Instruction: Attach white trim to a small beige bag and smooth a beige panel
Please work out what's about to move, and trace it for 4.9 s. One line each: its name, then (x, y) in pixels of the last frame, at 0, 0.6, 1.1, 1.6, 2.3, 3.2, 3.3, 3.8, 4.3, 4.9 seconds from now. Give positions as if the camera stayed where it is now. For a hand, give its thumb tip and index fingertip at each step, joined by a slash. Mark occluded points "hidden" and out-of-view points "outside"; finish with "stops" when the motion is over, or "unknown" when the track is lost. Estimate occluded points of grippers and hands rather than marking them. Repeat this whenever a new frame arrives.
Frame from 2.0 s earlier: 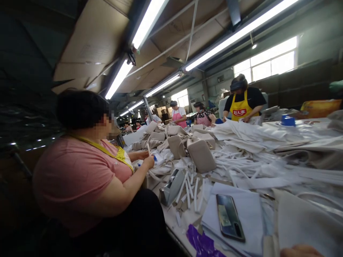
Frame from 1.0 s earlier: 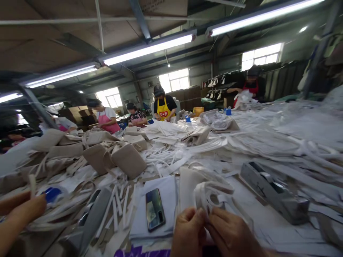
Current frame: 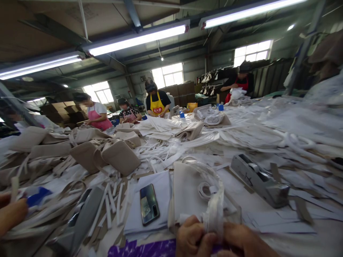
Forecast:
white trim strip: (215, 213) (204, 197) (200, 198) (189, 186) (187, 175) (182, 172) (182, 172) (184, 175) (182, 181) (183, 182)
left hand: (216, 239)/(218, 244) (212, 220)/(216, 224) (213, 233)/(218, 224) (197, 203)/(195, 209) (188, 180)/(186, 194) unknown
right hand: (217, 248)/(221, 256) (212, 232)/(209, 239) (205, 208)/(212, 218) (194, 197)/(201, 209) (186, 196)/(186, 201) (183, 182)/(184, 186) (183, 177)/(186, 186) (181, 172)/(186, 180) (178, 172)/(180, 179) (179, 178)/(182, 184)

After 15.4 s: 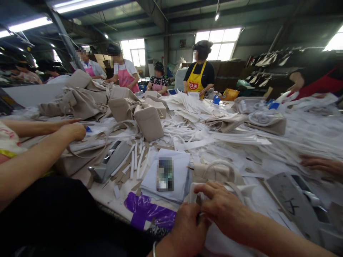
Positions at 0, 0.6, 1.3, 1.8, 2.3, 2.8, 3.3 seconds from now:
left hand: (209, 219)/(210, 223) (216, 221)/(213, 222) (214, 218)/(210, 227) (215, 219)/(206, 227) (215, 216)/(208, 226) stops
right hand: (206, 213)/(205, 220) (203, 208)/(205, 219) (206, 210)/(205, 212) unknown

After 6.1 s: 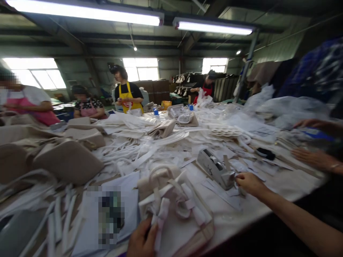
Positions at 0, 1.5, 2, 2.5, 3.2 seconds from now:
white trim strip: hidden (153, 218) (154, 216) (151, 218) (152, 205)
right hand: (237, 183)/(239, 187) (155, 227)/(165, 230) (153, 230)/(161, 232) (152, 229)/(158, 234) (194, 192)/(190, 190)

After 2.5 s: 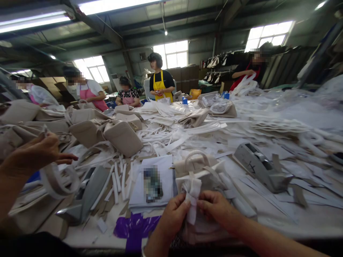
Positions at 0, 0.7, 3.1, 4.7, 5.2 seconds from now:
small beige handbag: (206, 196) (210, 198) (201, 173) (207, 193) (214, 202)
white trim strip: (192, 194) (191, 184) (190, 168) hidden hidden
left hand: (192, 203)/(196, 202) (194, 193)/(188, 188) (188, 170)/(183, 173) (185, 171)/(180, 165) (262, 176)/(237, 167)
right hand: (195, 203)/(199, 208) (238, 182)/(231, 179) (241, 181)/(227, 179) (270, 202)/(256, 208) unknown

